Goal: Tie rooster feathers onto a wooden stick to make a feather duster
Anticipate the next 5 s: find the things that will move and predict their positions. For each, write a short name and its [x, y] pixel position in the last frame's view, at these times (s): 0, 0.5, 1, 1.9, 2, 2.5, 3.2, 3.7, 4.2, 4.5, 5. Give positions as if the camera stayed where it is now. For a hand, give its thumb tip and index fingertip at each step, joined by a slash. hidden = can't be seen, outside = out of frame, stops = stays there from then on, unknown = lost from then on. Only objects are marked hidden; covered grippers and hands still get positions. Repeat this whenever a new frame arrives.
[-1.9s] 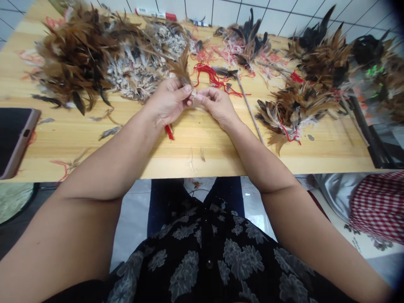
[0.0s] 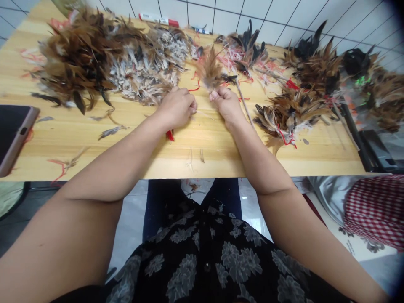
small bundle of brown feathers: [210, 72] [206, 76] [204, 79] [181, 108] [184, 84] [193, 80] [205, 74] [203, 76] [200, 80] [199, 82] [200, 76]
left hand: [195, 109]/[193, 111] [195, 90]/[190, 93] [193, 101]/[194, 105] [197, 96]/[186, 99] [200, 95]/[185, 100] [206, 102]/[201, 110] [198, 95]/[196, 97] [204, 100]/[201, 102] [201, 103]/[203, 97] [199, 102]/[203, 99] [199, 97]/[201, 101]
right hand: [205, 90]/[209, 100] [202, 94]/[207, 103] [206, 93]/[208, 102] [190, 109]/[197, 115] [189, 97]/[198, 107] [211, 100]/[205, 106] [198, 95]/[205, 96] [196, 104]/[202, 101] [194, 101]/[200, 101] stops

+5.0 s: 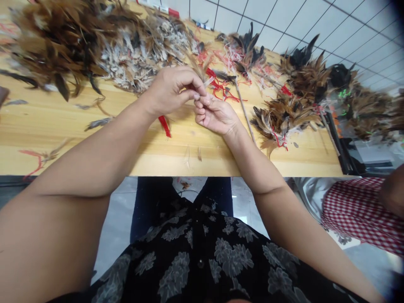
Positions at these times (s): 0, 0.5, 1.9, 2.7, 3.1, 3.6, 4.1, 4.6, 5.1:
small bundle of brown feathers: [203, 72] [200, 74] [198, 84] [207, 83] [203, 90] [193, 94] [197, 99] [198, 97] [196, 93]
left hand: [200, 93]/[201, 98] [204, 88]/[202, 88] [204, 96]/[202, 83] [205, 90]/[200, 88] [207, 90]/[202, 87] [202, 88]/[194, 85] [208, 99]/[197, 91] [205, 93]/[194, 90] [200, 86]/[191, 86]
right hand: [193, 98]/[202, 99] [192, 96]/[200, 99] [194, 100]/[197, 100] [193, 98]/[198, 102] [194, 95]/[197, 101] [203, 89]/[202, 87] [201, 95]/[199, 96] [203, 99]/[201, 99] [214, 104]/[206, 102]

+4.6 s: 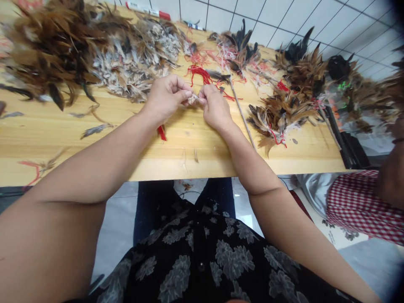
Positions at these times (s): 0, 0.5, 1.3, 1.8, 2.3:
left hand: [198, 94]/[188, 92] [193, 87]/[185, 87] [200, 91]/[185, 88] [194, 94]/[183, 88] [196, 90]/[182, 90]
right hand: [198, 100]/[195, 101] [209, 104]/[202, 103] [191, 98]/[197, 84] [196, 98]/[193, 107] [200, 104]/[195, 109]

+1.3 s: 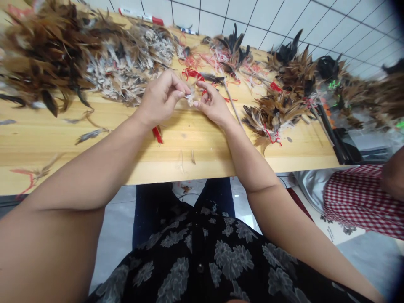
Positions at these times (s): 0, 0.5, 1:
right hand: [186, 101]/[192, 86] [191, 100]/[188, 109] [196, 106]/[191, 111]

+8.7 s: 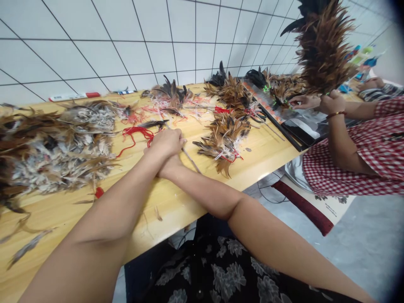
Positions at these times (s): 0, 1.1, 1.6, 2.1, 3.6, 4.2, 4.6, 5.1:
thin brown feather: hidden hidden hidden hidden hidden [85, 162] [116, 170] [118, 156]
left hand: [183, 140]/[180, 143] [183, 140]/[179, 143] [185, 141]/[185, 141] [144, 119]/[150, 118] [71, 163]/[73, 163] [90, 147]/[72, 159] [122, 159]/[103, 169] [125, 162]/[112, 167]

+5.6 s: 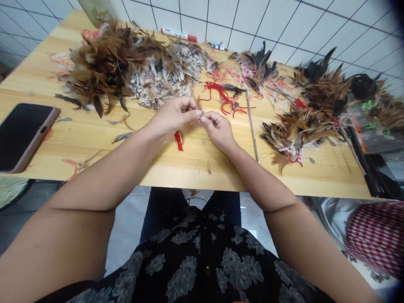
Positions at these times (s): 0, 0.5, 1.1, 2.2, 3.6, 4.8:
thin brown feather: [199, 109] [196, 110] [196, 109] [197, 102] [205, 101] [199, 105]
light brown feather: hidden hidden hidden hidden [177, 96] [196, 109]
left hand: [207, 116]/[196, 115] [207, 107]/[191, 111] [201, 112]/[192, 115] unknown
right hand: [196, 116]/[195, 122] [195, 116]/[195, 123] [194, 115]/[196, 122] [193, 116]/[196, 120] [199, 108]/[206, 119] [189, 114]/[195, 121]

